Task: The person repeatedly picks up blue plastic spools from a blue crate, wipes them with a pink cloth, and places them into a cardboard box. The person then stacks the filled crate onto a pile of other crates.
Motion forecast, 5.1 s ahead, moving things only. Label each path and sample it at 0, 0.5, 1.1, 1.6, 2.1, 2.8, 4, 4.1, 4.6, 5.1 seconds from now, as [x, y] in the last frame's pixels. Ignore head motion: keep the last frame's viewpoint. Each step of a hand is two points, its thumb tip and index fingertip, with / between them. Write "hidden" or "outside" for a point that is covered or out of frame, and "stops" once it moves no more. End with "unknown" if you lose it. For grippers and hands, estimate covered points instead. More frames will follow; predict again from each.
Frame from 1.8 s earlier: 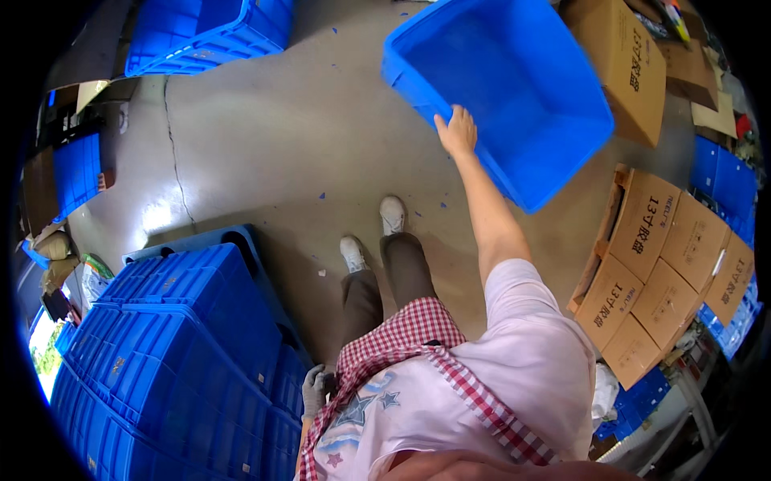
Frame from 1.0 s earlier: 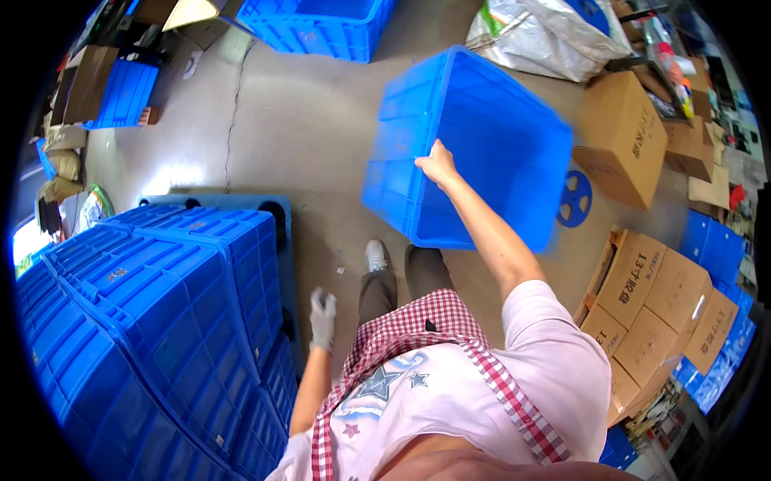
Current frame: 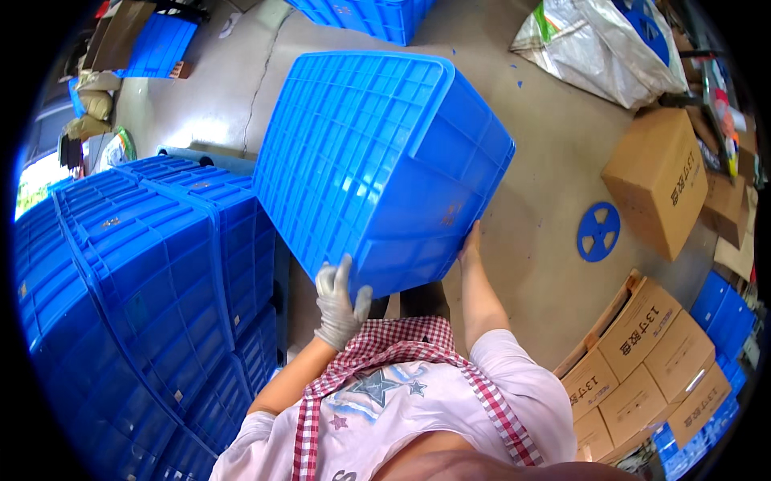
empty blue plastic crate: [379, 168] [366, 104] [244, 43] [225, 49] [222, 43] [199, 32] stops
left hand: [366, 288]/[346, 258] [211, 144]/[208, 142] [111, 114]/[116, 121] [132, 136]/[135, 134] [172, 139]/[178, 139] [226, 166]/[234, 168] [116, 163]/[120, 162] [107, 162]/[111, 162] [74, 189]/[76, 189] [80, 204]/[83, 203]
right hand: [481, 215]/[464, 217] [469, 117]/[460, 118] outside [150, 51]/[161, 43] [137, 50]/[144, 44] [143, 74]/[145, 72] [130, 105]/[144, 96] [118, 109]/[130, 103] [88, 152]/[96, 150] [74, 189]/[80, 188]

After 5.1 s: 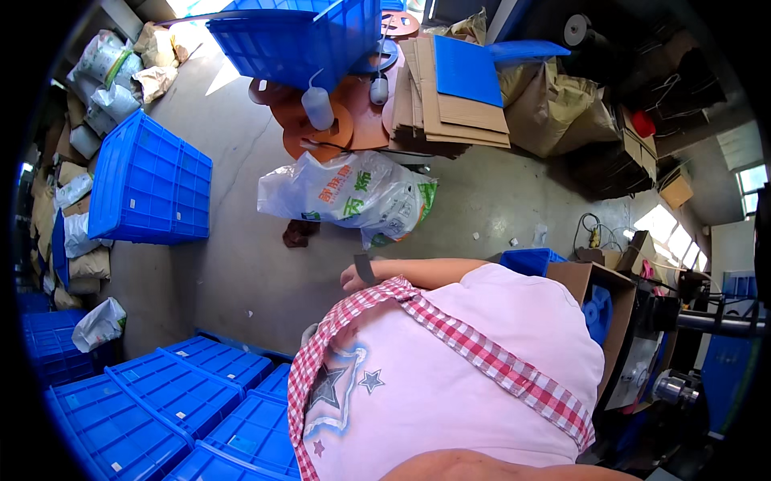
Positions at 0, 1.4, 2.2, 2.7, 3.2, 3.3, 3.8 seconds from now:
blue plastic crate lid: [259, 14] outside outside outside hidden [74, 83] [107, 279]
left hand: [319, 326]/[319, 318] [187, 53]/[193, 38] outside unknown
right hand: [345, 291]/[344, 286] outside unknown

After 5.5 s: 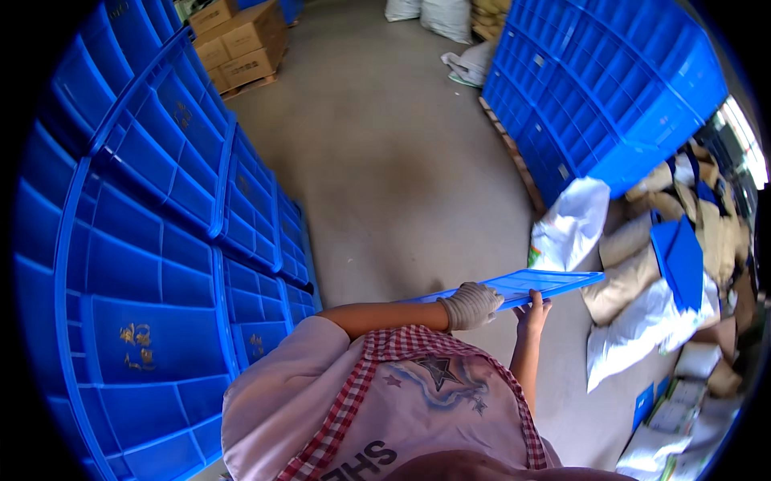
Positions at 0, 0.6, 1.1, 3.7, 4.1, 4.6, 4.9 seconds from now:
blue plastic crate lid: [512, 289] [412, 100] [329, 45] hidden hidden hidden hidden
left hand: [488, 311]/[492, 300] [341, 138]/[332, 124] [293, 51]/[294, 43] unknown
right hand: [533, 287]/[542, 289] [443, 74]/[451, 75] [376, 19]/[373, 21] unknown

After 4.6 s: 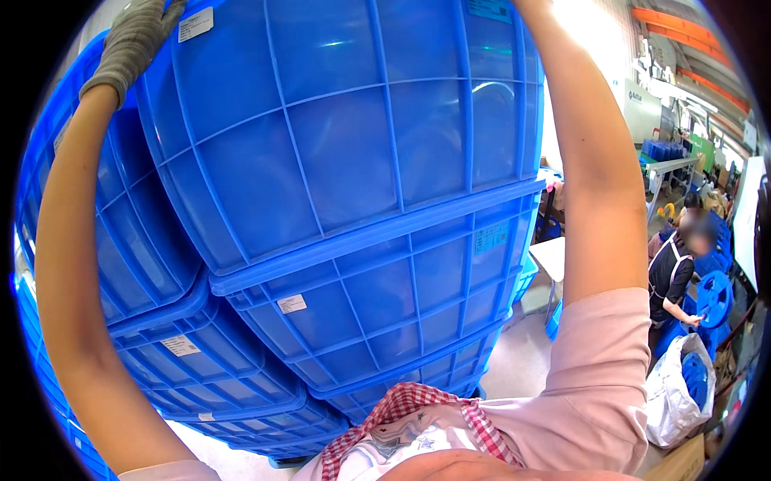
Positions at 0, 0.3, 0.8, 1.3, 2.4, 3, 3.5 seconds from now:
right hand: outside outside [537, 89]/[512, 97] [556, 78]/[557, 72] outside [316, 278]/[298, 260] outside

